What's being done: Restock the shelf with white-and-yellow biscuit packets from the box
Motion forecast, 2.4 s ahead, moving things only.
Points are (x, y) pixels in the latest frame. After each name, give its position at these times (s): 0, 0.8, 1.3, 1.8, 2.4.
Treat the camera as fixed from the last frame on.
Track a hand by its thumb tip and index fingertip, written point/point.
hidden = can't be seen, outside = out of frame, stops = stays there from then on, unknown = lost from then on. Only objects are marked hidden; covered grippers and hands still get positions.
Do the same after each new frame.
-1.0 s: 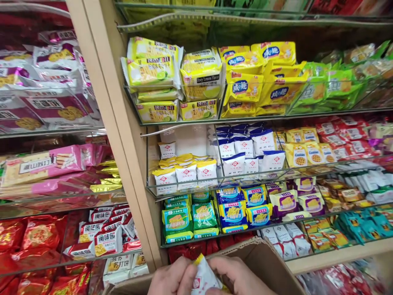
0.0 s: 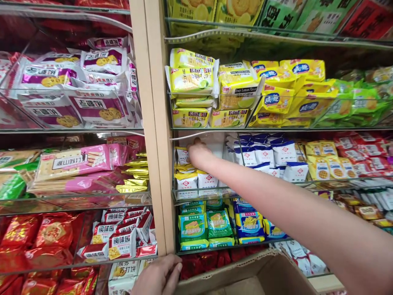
white-and-yellow biscuit packet: hidden hidden hidden outside (225, 251)
right hand: (188, 160)/(188, 152) (185, 149)/(186, 142) outside outside (232, 265)/(228, 232)

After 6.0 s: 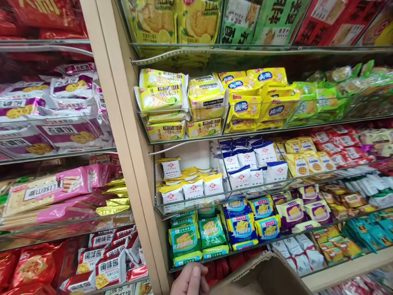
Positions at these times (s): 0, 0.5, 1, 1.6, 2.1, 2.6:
white-and-yellow biscuit packet: hidden hidden hidden (215, 276) (216, 281) (211, 268)

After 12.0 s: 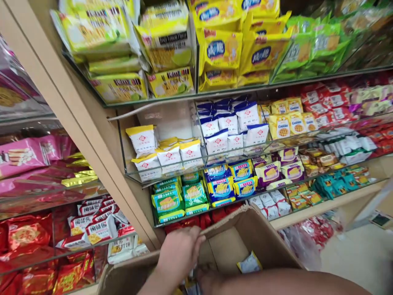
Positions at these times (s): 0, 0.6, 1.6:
left hand: (201, 233)/(199, 239) (190, 234)/(196, 227) (197, 280)/(202, 273)

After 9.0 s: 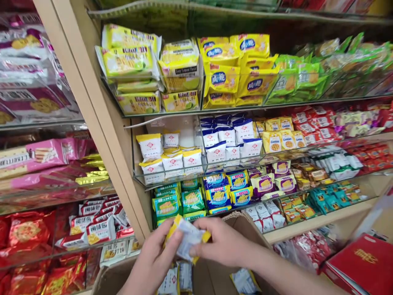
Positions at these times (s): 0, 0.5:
white-and-yellow biscuit packet: (187, 238) (193, 224)
left hand: (182, 236)/(183, 236) (175, 213)/(187, 214)
right hand: (193, 259)/(189, 248) (208, 234)/(196, 219)

